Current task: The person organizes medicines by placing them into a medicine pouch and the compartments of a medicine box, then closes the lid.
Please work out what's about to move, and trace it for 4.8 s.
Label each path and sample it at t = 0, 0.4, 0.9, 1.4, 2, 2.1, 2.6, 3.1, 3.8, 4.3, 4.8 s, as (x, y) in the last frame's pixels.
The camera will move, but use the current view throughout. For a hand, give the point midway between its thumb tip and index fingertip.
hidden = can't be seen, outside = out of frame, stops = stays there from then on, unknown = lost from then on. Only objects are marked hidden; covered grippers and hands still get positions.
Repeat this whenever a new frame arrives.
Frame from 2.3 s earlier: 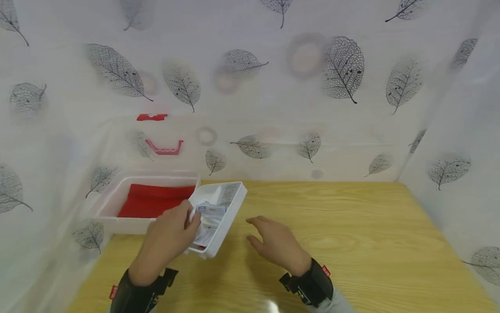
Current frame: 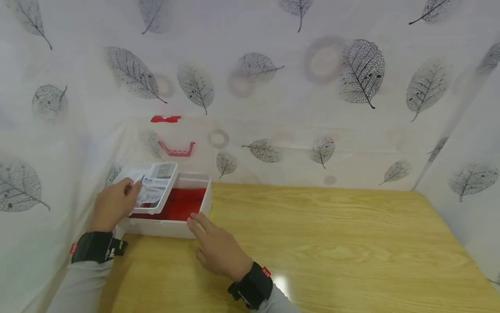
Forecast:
white compartment tray with medicines: (146, 186) (146, 189) (147, 194) (146, 195) (147, 199) (153, 202) (177, 217) (209, 237) (258, 247) (269, 253) (269, 253)
medicine box with clear lid and red handle: (163, 208) (163, 208) (163, 208) (163, 208) (164, 208) (168, 210) (194, 227) (229, 246) (278, 253) (282, 252) (285, 255)
left hand: (136, 190) (137, 192) (140, 196) (141, 195) (131, 180) (134, 182) (155, 203) (183, 220) (227, 217) (238, 206) (237, 203)
right hand: (191, 235) (192, 235) (192, 235) (192, 235) (196, 235) (199, 235) (242, 219) (278, 216) (324, 217) (329, 216) (330, 213)

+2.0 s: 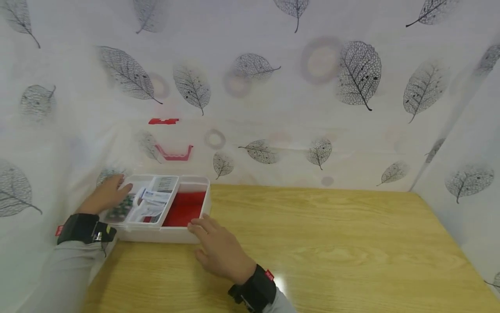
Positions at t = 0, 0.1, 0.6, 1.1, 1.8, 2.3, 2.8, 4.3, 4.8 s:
white compartment tray with medicines: (142, 201) (148, 204) (172, 219) (204, 240) (253, 251) (264, 260) stops
medicine box with clear lid and red handle: (159, 210) (163, 213) (189, 229) (224, 249) (274, 256) (278, 255) (281, 258) (282, 262) (284, 261)
left hand: (126, 181) (129, 184) (150, 205) (178, 222) (223, 220) (235, 208) (234, 205) (226, 221) (257, 266)
right hand: (191, 238) (195, 238) (238, 222) (274, 218) (321, 219) (326, 218) (327, 215) (342, 232) (338, 231)

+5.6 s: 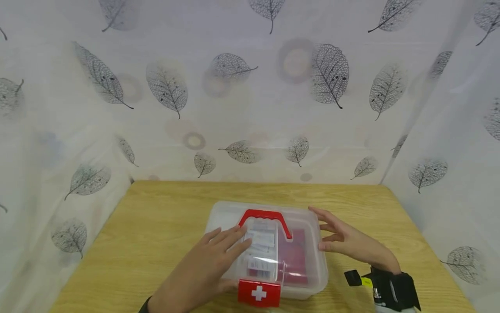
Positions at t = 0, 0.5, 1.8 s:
white compartment tray with medicines: (246, 247) (246, 247) (248, 209)
medicine box with clear lid and red handle: (263, 250) (263, 251) (260, 213)
left hand: (247, 264) (253, 266) (257, 222)
right hand: (314, 225) (314, 226) (297, 207)

